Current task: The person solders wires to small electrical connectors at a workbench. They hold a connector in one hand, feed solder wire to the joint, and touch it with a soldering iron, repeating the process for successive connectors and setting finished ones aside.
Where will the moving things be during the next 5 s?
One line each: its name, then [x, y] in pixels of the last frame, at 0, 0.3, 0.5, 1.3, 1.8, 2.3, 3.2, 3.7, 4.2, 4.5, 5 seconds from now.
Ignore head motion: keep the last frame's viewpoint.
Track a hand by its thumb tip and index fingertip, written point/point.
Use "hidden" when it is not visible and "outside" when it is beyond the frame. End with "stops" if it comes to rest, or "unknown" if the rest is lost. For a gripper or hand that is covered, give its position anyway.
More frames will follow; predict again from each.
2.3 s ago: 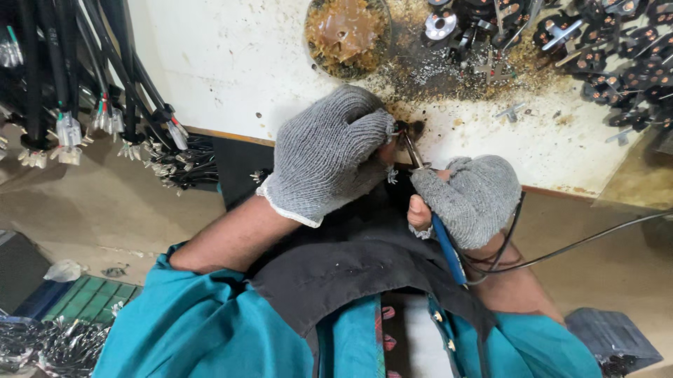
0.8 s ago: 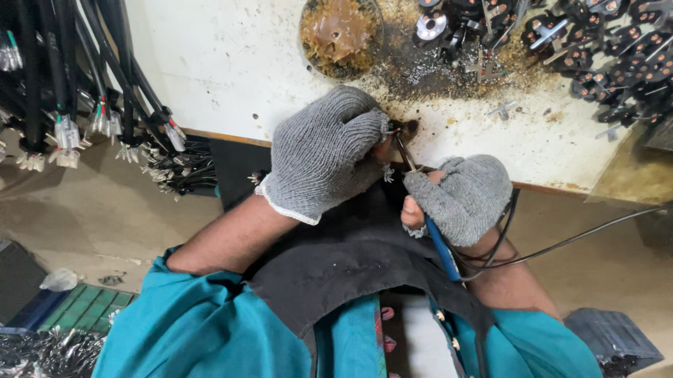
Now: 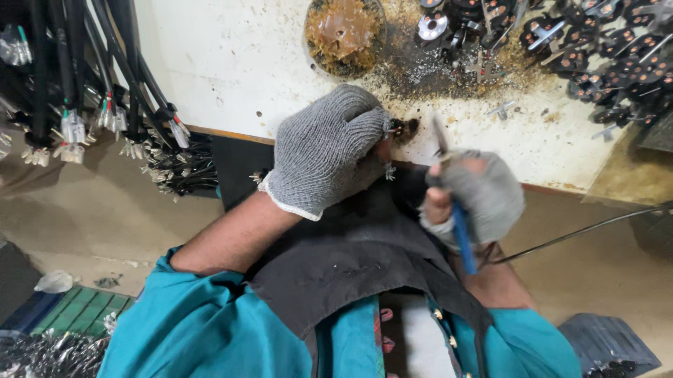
blue-handled soldering iron: [455, 200] [567, 131] [566, 91] outside [605, 41] [456, 128] [440, 90] [424, 101] [453, 110] [449, 133] [461, 140]
black cable with coloured wires: [387, 130] [388, 124] [393, 126] [415, 127] [406, 127] [384, 114] [369, 85] [300, 105] hidden hidden hidden
small round black connector: [396, 127] [396, 122] [400, 122] [423, 124] [414, 124] [390, 109] [378, 69] [365, 75] hidden hidden hidden
small round black connector: hidden hidden hidden hidden [530, 19] [404, 107] [385, 92] [374, 91] [376, 74] hidden hidden
left hand: [382, 151]/[384, 122] [382, 141]/[381, 121] [385, 147]/[388, 119] [410, 135]/[409, 126] [404, 131]/[399, 125] [380, 117]/[375, 110] [361, 109]/[351, 90] [293, 129]/[292, 86] outside [355, 142]/[380, 93] [357, 123]/[358, 96]
right hand: [417, 194]/[436, 173] [526, 97]/[591, 63] [508, 62]/[562, 49] [586, 37]/[646, 7] [542, 13]/outside [408, 110]/[422, 102] [397, 70]/[403, 63] [385, 75]/[386, 64] [396, 74]/[406, 72] [384, 101]/[401, 104] [393, 131]/[400, 114]

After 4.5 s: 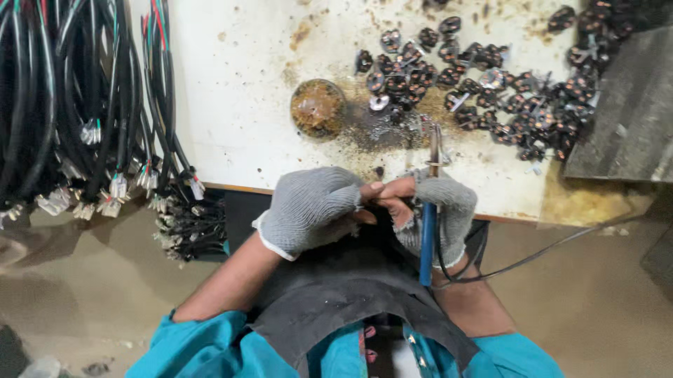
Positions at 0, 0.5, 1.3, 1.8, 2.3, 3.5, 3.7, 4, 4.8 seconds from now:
blue-handled soldering iron: [430, 208] [441, 211] [446, 207] [419, 196] [418, 221] [454, 223] [454, 224] [446, 225] [451, 218]
small round black connector: hidden hidden [405, 191] [378, 181] [377, 188] stops
black cable with coloured wires: hidden hidden hidden hidden [200, 188] [365, 206] [368, 204] [367, 205] [362, 222]
left hand: [365, 217]/[379, 184] [364, 203]/[364, 186] [367, 210]/[365, 202] [216, 150]/[204, 146] [221, 186]/[206, 179] [358, 208]/[358, 202] [359, 215]/[362, 202] [355, 221]/[359, 201] [377, 234]/[370, 216]
right hand: [383, 189]/[395, 190] [391, 207]/[395, 195] [403, 186]/[436, 185] [370, 187]/[395, 185] [361, 215]/[382, 197] [396, 215]/[412, 209] [393, 215]/[407, 210] [393, 213]/[414, 209] [400, 230]/[411, 219]

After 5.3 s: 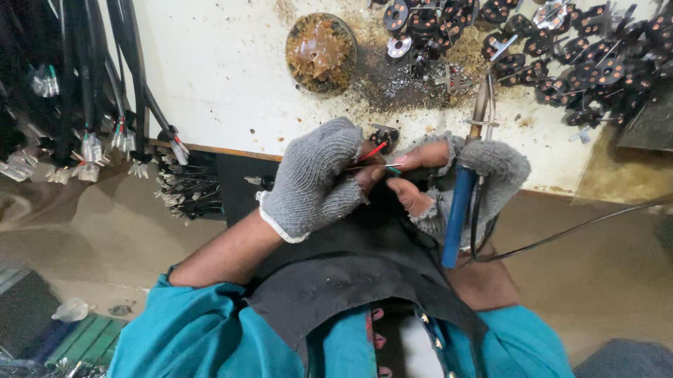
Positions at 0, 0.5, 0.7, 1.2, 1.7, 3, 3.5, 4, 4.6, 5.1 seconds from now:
blue-handled soldering iron: [467, 174] [470, 178] [469, 178] [444, 165] [436, 167] [428, 228] [422, 231] [434, 225] [426, 228] [425, 229]
black cable with coloured wires: [355, 165] [362, 169] [372, 181] [240, 87] [246, 80] [370, 154] [378, 150] stops
left hand: [377, 174]/[367, 159] [374, 186]/[368, 161] [374, 197]/[382, 174] [281, 81]/[268, 86] [289, 75]/[269, 81] [370, 166]/[363, 145] [372, 161]/[374, 137] stops
right hand: [400, 180]/[464, 157] [401, 177]/[427, 168] [402, 181]/[415, 177] [397, 142]/[413, 146] [386, 151]/[407, 147] [401, 211]/[408, 198] [397, 209]/[405, 225] [407, 209]/[412, 193] [403, 216]/[411, 210] [404, 201]/[414, 223]

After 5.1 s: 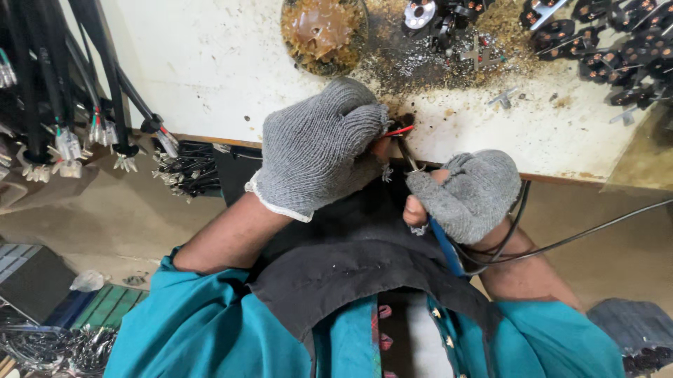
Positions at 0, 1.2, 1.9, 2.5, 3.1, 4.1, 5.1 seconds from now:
blue-handled soldering iron: [432, 215] [474, 165] [507, 157] [492, 165] [520, 183] [505, 163] [447, 152]
small round black connector: [401, 124] [404, 124] [403, 129] [419, 135] [288, 84] [228, 4] [386, 122]
black cable with coloured wires: [386, 134] [390, 134] [392, 159] [388, 159] [270, 129] [211, 90] [371, 133]
left hand: [382, 144]/[381, 119] [382, 145]/[383, 119] [383, 170]/[384, 158] [382, 180]/[393, 152] [311, 138]/[290, 129] [298, 99]/[279, 99] [370, 146]/[362, 130]
right hand: [410, 186]/[420, 209] [399, 140]/[452, 114] [405, 161]/[436, 143] [412, 180]/[425, 165] [425, 160]/[439, 153] [435, 129]/[447, 133] [397, 136]/[410, 131]

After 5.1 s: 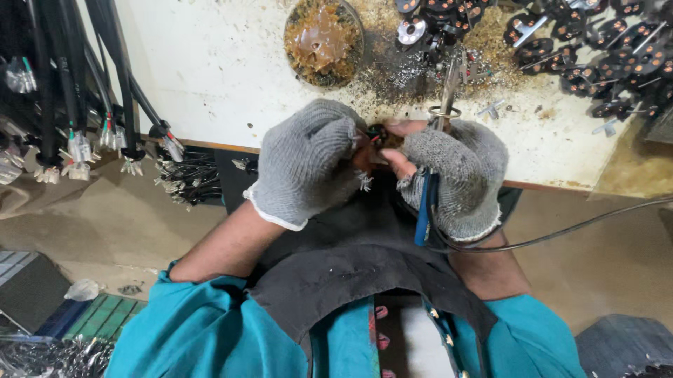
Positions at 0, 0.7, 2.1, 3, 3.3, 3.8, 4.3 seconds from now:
blue-handled soldering iron: [434, 163] [428, 167] [433, 217] [420, 217] [476, 203] [619, 81] [459, 178]
black cable with coloured wires: [363, 144] [367, 143] [374, 142] [374, 141] stops
left hand: [362, 156]/[355, 141] [370, 152]/[364, 139] [374, 151]/[374, 127] [375, 151]/[374, 127] [374, 155]/[373, 127] [373, 148]/[372, 132] [373, 147]/[372, 129]
right hand: [388, 147]/[400, 142] [381, 161]/[394, 137] [404, 195]/[415, 187] [400, 196]/[407, 219] [429, 188]/[439, 169] [535, 65]/[591, 59] [428, 146]/[439, 133]

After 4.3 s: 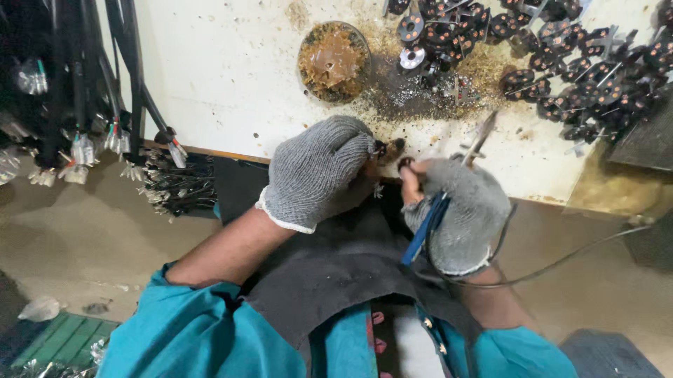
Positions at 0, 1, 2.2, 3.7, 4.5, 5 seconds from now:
blue-handled soldering iron: [446, 194] [427, 186] [440, 181] [469, 205] [468, 190] [451, 184]
small round black connector: [406, 165] [401, 141] [405, 144] [389, 147] stops
black cable with coloured wires: hidden hidden hidden [351, 195] [345, 188] [243, 96]
right hand: [418, 164]/[429, 153] [396, 179]/[386, 163] [415, 145]/[426, 148] [393, 196]/[391, 187] [391, 186]/[400, 178] [409, 154]/[417, 143]

